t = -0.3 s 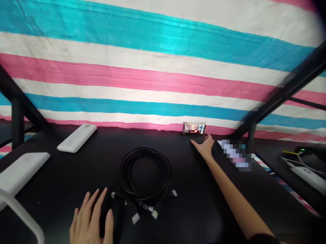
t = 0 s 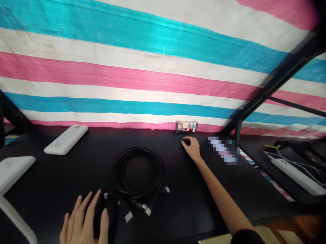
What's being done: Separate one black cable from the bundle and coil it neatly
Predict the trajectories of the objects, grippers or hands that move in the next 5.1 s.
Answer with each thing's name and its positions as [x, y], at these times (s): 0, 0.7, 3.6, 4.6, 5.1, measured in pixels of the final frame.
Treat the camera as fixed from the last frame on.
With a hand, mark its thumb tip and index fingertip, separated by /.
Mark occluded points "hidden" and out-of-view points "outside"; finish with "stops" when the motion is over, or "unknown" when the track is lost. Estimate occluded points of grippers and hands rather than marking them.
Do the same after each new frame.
left hand: [102, 211]/[98, 191] [124, 156]/[118, 150] [117, 155]/[114, 150] stops
right hand: [183, 141]/[183, 138] [146, 151]/[147, 146] [159, 143]/[159, 147] stops

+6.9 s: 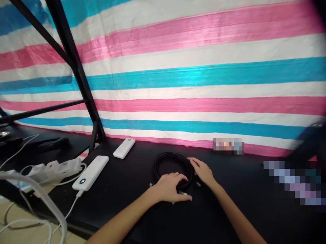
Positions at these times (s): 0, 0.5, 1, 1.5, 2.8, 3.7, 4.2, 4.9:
bundle of coiled black cables: [173, 171] [149, 154] [142, 151] [144, 150] stops
left hand: [192, 202]/[188, 181] [158, 166]/[156, 161] [151, 161]/[146, 158] [139, 144]/[137, 141] [148, 151]/[147, 152] [137, 143]/[137, 143] [134, 145]/[131, 146] [132, 155]/[127, 154]
right hand: [191, 160]/[186, 160] [191, 161]/[187, 161] [190, 163]/[186, 163] [190, 163]/[186, 163] [187, 167]/[185, 164] stops

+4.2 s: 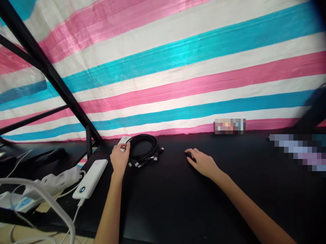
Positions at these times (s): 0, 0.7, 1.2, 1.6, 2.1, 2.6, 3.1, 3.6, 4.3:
single black cable: hidden hidden hidden [146, 136] [143, 140] [137, 141] [170, 155] [169, 176] [170, 170]
left hand: [130, 144]/[128, 146] [131, 154]/[126, 154] [132, 149]/[128, 149] [144, 146]/[144, 145] [140, 144]/[142, 148] [126, 149]/[132, 154] [160, 156]/[162, 164] [151, 150]/[162, 162] [153, 151]/[158, 164]
right hand: [189, 157]/[186, 154] [189, 157]/[186, 154] [188, 157]/[186, 154] [188, 157]/[186, 154] [189, 156]/[186, 153] [185, 152]/[181, 155] [183, 148]/[181, 146] [180, 152]/[176, 159] [190, 144]/[190, 146]

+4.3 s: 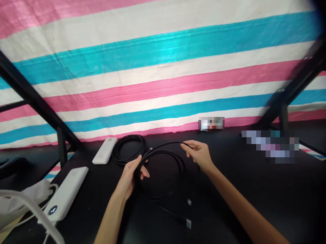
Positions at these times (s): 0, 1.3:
single black cable: [161, 173] [163, 163]
left hand: [142, 154]/[147, 168] [140, 152]/[137, 161]
right hand: [180, 144]/[180, 145] [205, 142]/[201, 145]

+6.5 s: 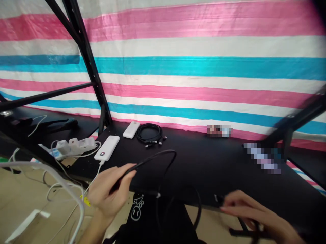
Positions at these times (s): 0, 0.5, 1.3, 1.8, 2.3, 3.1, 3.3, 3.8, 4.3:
single black cable: [167, 186] [154, 180] [202, 187] [205, 177] [189, 174] [188, 179] [194, 187] [199, 195] [186, 187]

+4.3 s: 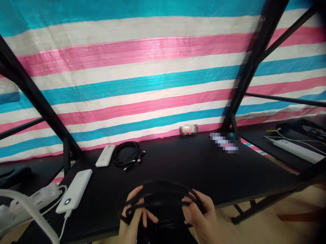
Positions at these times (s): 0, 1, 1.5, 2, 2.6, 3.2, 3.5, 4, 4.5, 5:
single black cable: [161, 205] [158, 222] [165, 221] [164, 193] [151, 196] [142, 195] [148, 192] [149, 183] [156, 173] [157, 167]
left hand: [142, 193]/[138, 186] [132, 208]/[140, 214] [166, 220]/[158, 215] unknown
right hand: [183, 202]/[184, 196] [169, 192]/[163, 187] [168, 208]/[160, 206] [185, 181]/[179, 191] [168, 192]/[150, 192] [162, 197]/[161, 216] [162, 185]/[166, 216] [165, 178]/[166, 199] [167, 172]/[163, 183] [163, 172]/[159, 176]

